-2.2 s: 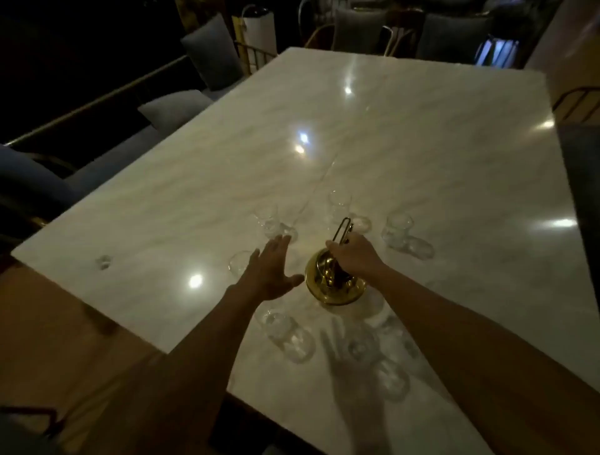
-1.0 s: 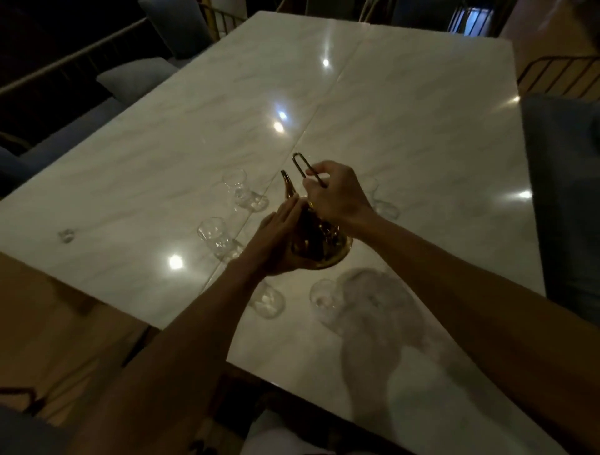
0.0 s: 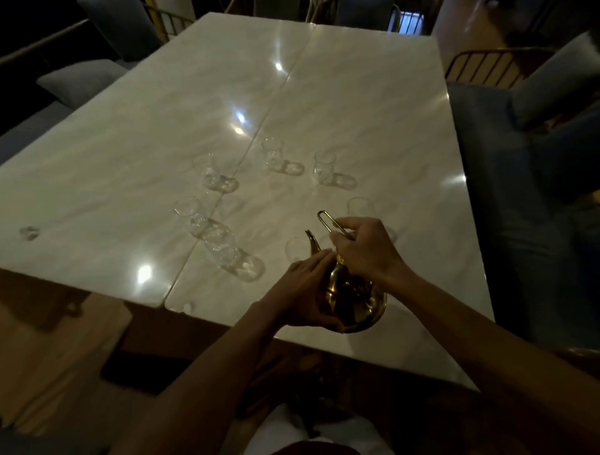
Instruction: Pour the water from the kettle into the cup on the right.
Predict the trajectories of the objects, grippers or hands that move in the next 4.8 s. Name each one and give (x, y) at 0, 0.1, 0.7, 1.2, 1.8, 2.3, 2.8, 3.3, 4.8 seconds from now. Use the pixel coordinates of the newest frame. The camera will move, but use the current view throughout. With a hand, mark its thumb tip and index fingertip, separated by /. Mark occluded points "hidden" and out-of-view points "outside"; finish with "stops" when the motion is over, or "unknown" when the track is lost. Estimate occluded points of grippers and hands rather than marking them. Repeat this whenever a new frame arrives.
gold metal kettle: (352, 294) (352, 303) (348, 300) (350, 294) (351, 293) (353, 298) (356, 297) (355, 296) (398, 286)
left hand: (346, 328)/(340, 251) (348, 337)/(342, 259) (344, 332)/(341, 262) (344, 324)/(341, 258) (344, 323)/(340, 258) (346, 327)/(341, 262) (349, 326)/(343, 262) (347, 326)/(342, 261) (386, 313)/(390, 253)
right hand: (332, 229)/(331, 217) (334, 237)/(328, 231) (321, 233)/(320, 217) (317, 229)/(316, 214) (318, 228)/(314, 216) (320, 234)/(315, 218) (323, 233)/(318, 219) (323, 232)/(317, 221) (372, 218)/(369, 206)

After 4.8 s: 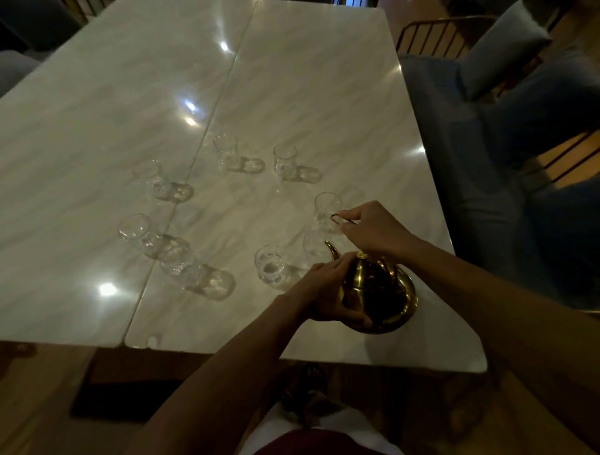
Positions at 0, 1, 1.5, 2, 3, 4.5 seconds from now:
gold metal kettle: (377, 292) (379, 296) (380, 298) (381, 297) (382, 296) (386, 227)
left hand: (368, 321)/(364, 255) (370, 327)/(364, 257) (369, 327)/(363, 257) (373, 328)/(365, 258) (374, 327)/(369, 260) (381, 253)/(369, 204)
right hand: (342, 223)/(337, 209) (344, 226)/(336, 214) (344, 228)/(336, 215) (344, 227)/(337, 213) (353, 227)/(346, 210) (352, 173)/(344, 163)

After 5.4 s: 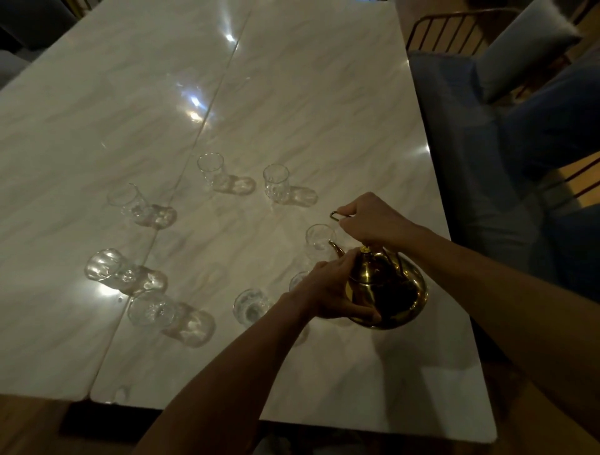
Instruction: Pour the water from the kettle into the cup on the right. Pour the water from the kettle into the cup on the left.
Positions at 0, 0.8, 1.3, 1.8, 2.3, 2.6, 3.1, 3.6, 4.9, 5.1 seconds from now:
gold metal kettle: (385, 285) (389, 285) (390, 282) (390, 280) (400, 271) (402, 228) (365, 173) (338, 164) stops
left hand: (379, 317)/(370, 249) (382, 316)/(372, 249) (385, 312)/(372, 247) (389, 309)/(374, 246) (398, 299)/(382, 231) (403, 259)/(385, 192) (374, 196)/(349, 147) (347, 186)/(322, 147) (341, 190)/(319, 151) (342, 187)/(320, 151)
right hand: (344, 219)/(338, 204) (346, 218)/(340, 205) (349, 218)/(341, 205) (354, 215)/(346, 199) (365, 202)/(357, 186) (359, 157)/(350, 142) (319, 114)/(309, 104) (288, 119)/(279, 115) (285, 127)/(278, 124) (285, 128)/(279, 125)

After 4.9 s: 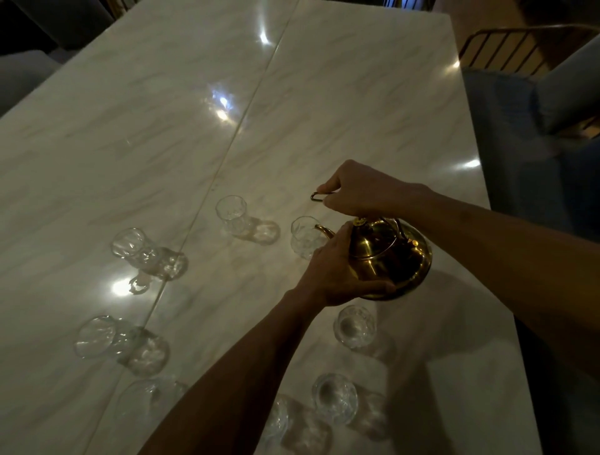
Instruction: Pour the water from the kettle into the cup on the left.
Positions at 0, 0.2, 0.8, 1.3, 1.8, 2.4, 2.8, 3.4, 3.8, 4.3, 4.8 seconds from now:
gold metal kettle: (388, 256) (389, 256) (390, 255) (393, 256) (394, 255) (390, 265) (342, 272) (266, 248) (256, 241) stops
left hand: (393, 286)/(365, 222) (395, 285)/(367, 222) (393, 286)/(366, 220) (395, 287)/(371, 219) (395, 287)/(371, 217) (391, 304)/(370, 221) (341, 314)/(325, 222) (259, 283)/(261, 210) (248, 272)/(256, 207) stops
right hand: (327, 197)/(317, 187) (327, 198)/(318, 189) (328, 195)/(319, 185) (334, 192)/(323, 182) (333, 191)/(324, 181) (345, 182)/(337, 162) (286, 184)/(282, 162) (217, 173)/(217, 161) (212, 170)/(219, 174) stops

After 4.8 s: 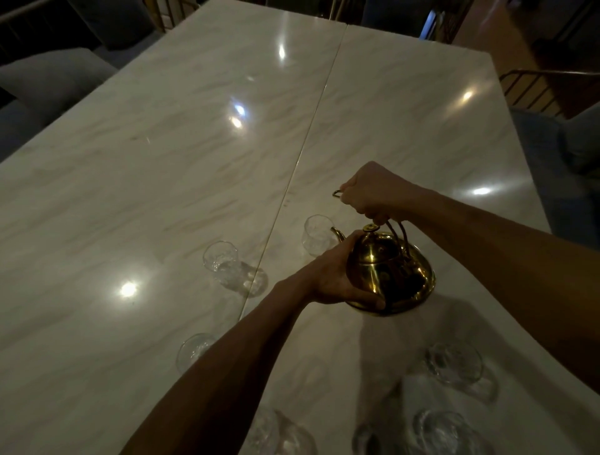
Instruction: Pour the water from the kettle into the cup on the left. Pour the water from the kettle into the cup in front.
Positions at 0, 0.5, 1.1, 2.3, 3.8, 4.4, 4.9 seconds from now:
gold metal kettle: (388, 269) (389, 270) (391, 269) (397, 274) (299, 282) (290, 280) (291, 284)
left hand: (378, 299)/(372, 234) (376, 298)/(373, 233) (377, 298)/(374, 231) (383, 304)/(379, 235) (305, 318)/(272, 249) (296, 311)/(259, 247) (291, 316)/(262, 249)
right hand: (347, 196)/(346, 202) (349, 197)/(347, 201) (349, 198)/(347, 202) (356, 193)/(356, 201) (231, 225)/(224, 213) (218, 226)/(221, 226) (219, 230)/(222, 229)

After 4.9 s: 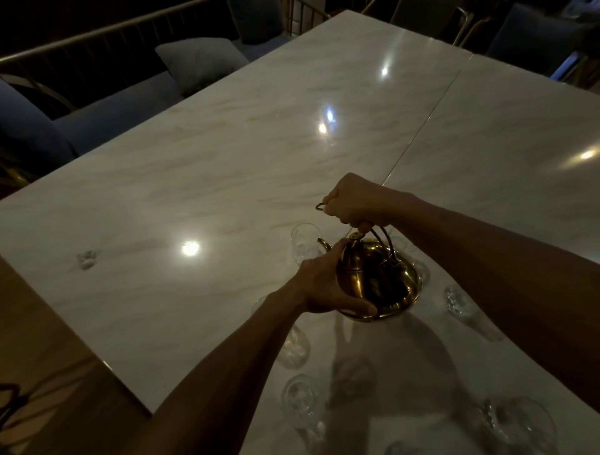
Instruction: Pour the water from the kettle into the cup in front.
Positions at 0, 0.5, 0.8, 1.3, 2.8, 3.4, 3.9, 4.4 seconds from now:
gold metal kettle: (377, 278) (375, 273) (374, 273) (375, 272) (383, 276) (380, 283) (392, 320) (384, 351)
left hand: (370, 306)/(354, 240) (368, 302)/(352, 237) (368, 303)/(351, 236) (366, 300)/(350, 235) (372, 306)/(355, 235) (380, 320)/(360, 243) (400, 363)/(363, 272) (406, 402)/(356, 304)
right hand: (330, 210)/(328, 210) (329, 208)/(318, 203) (322, 208)/(321, 207) (320, 203)/(324, 205) (324, 204)/(331, 211) (344, 205)/(337, 202) (342, 249)/(330, 227) (307, 290)/(292, 276)

